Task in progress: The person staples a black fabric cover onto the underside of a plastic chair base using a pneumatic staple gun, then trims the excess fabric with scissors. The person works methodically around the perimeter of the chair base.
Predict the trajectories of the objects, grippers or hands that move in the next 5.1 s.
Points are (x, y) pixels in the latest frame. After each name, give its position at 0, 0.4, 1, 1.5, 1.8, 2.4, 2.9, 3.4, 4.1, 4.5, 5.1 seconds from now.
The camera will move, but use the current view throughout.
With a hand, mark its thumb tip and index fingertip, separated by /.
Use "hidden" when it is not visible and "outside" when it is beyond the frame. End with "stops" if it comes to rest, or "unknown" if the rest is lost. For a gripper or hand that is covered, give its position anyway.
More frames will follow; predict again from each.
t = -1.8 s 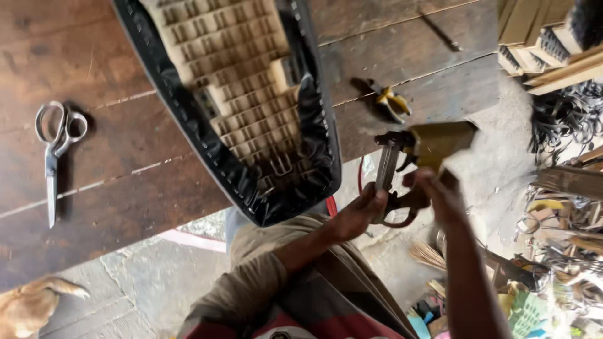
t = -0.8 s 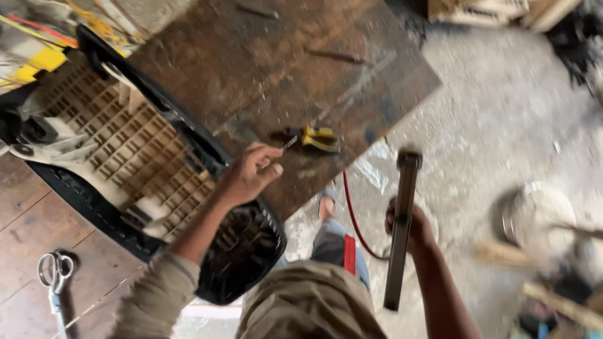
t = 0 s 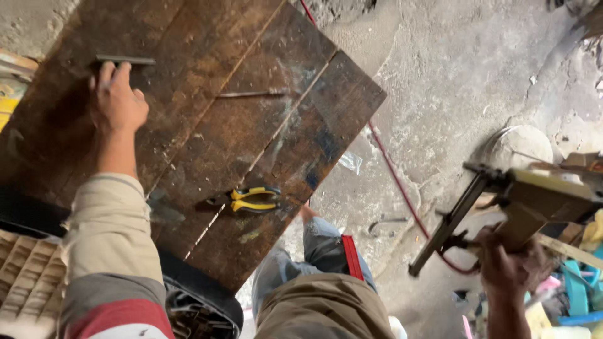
yellow pneumatic staple gun: (518, 209) (464, 201) (361, 170) (337, 174) (330, 182) (279, 231) (329, 284) outside (242, 170) (254, 175) (254, 175)
strip of staples: (125, 61) (131, 60) (327, 193) (288, 249) hidden hidden hidden hidden hidden hidden hidden
thin metal prying tool: (254, 93) (254, 93) (254, 93) (254, 93) (254, 93) (254, 93) (254, 93) (254, 93) (254, 93) (233, 93) (253, 303)
left hand: (139, 82)/(133, 49) (137, 77)/(127, 29) (336, 192)/(318, 163) (300, 225)/(296, 219) (321, 209)/(308, 189) (330, 299)/(290, 257) outside (238, 329)/(221, 314) outside outside (234, 282)/(212, 259)
right hand: (488, 233)/(497, 232) (451, 224)/(441, 221) (369, 182)/(349, 167) (350, 177)/(330, 174) (336, 189)/(310, 174) (326, 191)/(306, 170) (343, 269)/(341, 256) (348, 334)/(350, 328) (252, 161)/(255, 139) (242, 85)/(234, 68) (276, 292)/(266, 282)

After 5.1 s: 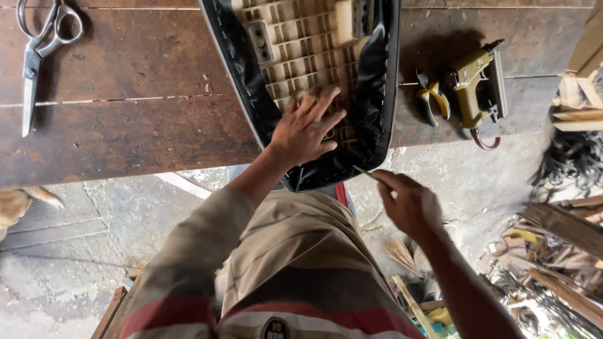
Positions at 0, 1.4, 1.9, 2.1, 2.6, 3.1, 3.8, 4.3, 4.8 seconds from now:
thin metal prying tool: (369, 175) (359, 180) (346, 185) (345, 184) (339, 189) (324, 193) (316, 187) (317, 194) (311, 192)
right hand: (380, 184)/(375, 170) (360, 183)/(356, 182) (352, 192)/(351, 185) (352, 188)/(350, 183) (337, 195)/(340, 191) (327, 197)/(327, 193) (318, 192)/(321, 187) (315, 196)/(317, 195) (307, 196)/(310, 194)

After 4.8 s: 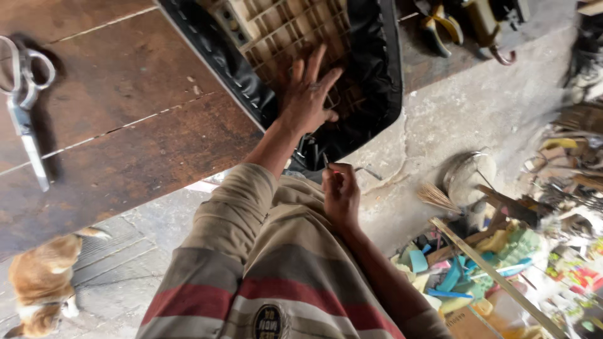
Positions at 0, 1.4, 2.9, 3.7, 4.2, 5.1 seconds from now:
yellow pneumatic staple gun: (490, 17) (490, 17) (490, 17) (490, 17) (475, 1) (368, 163)
thin metal prying tool: (328, 165) (369, 183) (411, 117) (408, 12) (410, 32) (410, 32)
left hand: (338, 116)/(343, 68) (316, 153)/(307, 151) (309, 162)/(301, 139) (298, 150)/(292, 141) (300, 147)/(292, 142) (321, 144)/(320, 137)
right hand: (325, 170)/(327, 166) (361, 188)/(361, 185) (397, 124)/(403, 117) (402, 35)/outside (440, 24)/outside (356, 180)/(365, 176)

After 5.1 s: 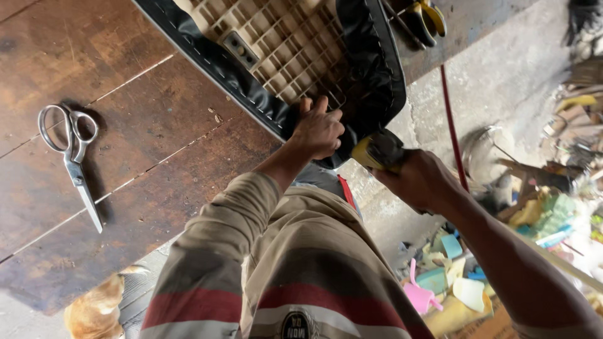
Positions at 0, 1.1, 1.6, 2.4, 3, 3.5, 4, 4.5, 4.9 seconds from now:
yellow pneumatic staple gun: (386, 155) (415, 142) (427, 135) (398, 144) (390, 146) (425, 159) (400, 178) (389, 179) (387, 177)
left hand: (337, 146)/(334, 140) (359, 142)/(348, 134) (350, 148)/(360, 133) (355, 136)/(369, 124) (363, 133)/(364, 130) (332, 153)/(330, 148) (323, 162)/(332, 147) (333, 167)/(325, 152) (332, 158)/(324, 150)
right hand: (378, 174)/(386, 169) (397, 156)/(419, 162) (408, 150)/(421, 143) (388, 155)/(399, 149) (381, 158)/(392, 154) (407, 167)/(415, 175) (390, 188)/(397, 183) (381, 193)/(391, 190) (378, 188)/(387, 183)

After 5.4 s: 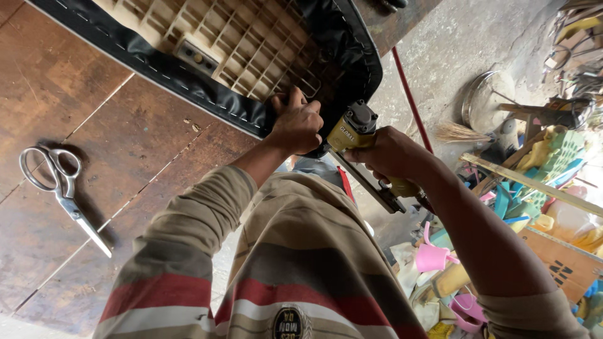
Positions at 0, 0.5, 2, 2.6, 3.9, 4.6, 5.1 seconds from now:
yellow pneumatic staple gun: (360, 146) (357, 142) (358, 140) (469, 115) (423, 94) (399, 84) (381, 77)
left hand: (313, 141)/(311, 139) (321, 141)/(316, 136) (320, 139)/(321, 135) (329, 114)/(332, 100) (346, 97)/(334, 93) (348, 86)/(346, 77) (345, 86)/(349, 78)
right hand: (348, 157)/(359, 164) (347, 157)/(357, 162) (345, 155)/(357, 162) (452, 128)/(456, 124) (417, 113)/(421, 96) (385, 100)/(397, 88) (376, 95)/(393, 93)

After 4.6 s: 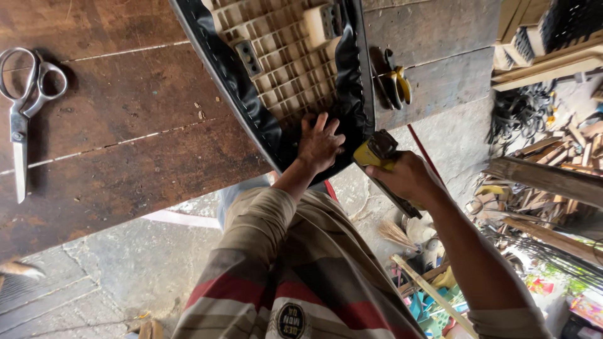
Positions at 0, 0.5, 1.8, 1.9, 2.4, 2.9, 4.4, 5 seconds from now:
yellow pneumatic staple gun: (382, 165) (370, 153) (425, 163) (424, 166) (425, 173) (398, 164) (472, 67) (438, 44)
left hand: (339, 150)/(340, 143) (337, 149)/(342, 144) (317, 163)/(315, 163) (316, 165)/(312, 164) (312, 163)/(302, 161) (305, 201)/(316, 162) (301, 182)/(302, 161) (157, 187)/(136, 173)
right hand: (368, 171)/(378, 167) (363, 165)/(375, 169) (413, 169)/(415, 175) (411, 172)/(413, 177) (413, 179)/(414, 181) (394, 174)/(392, 168) (457, 76)/(464, 62) (425, 73)/(432, 59)

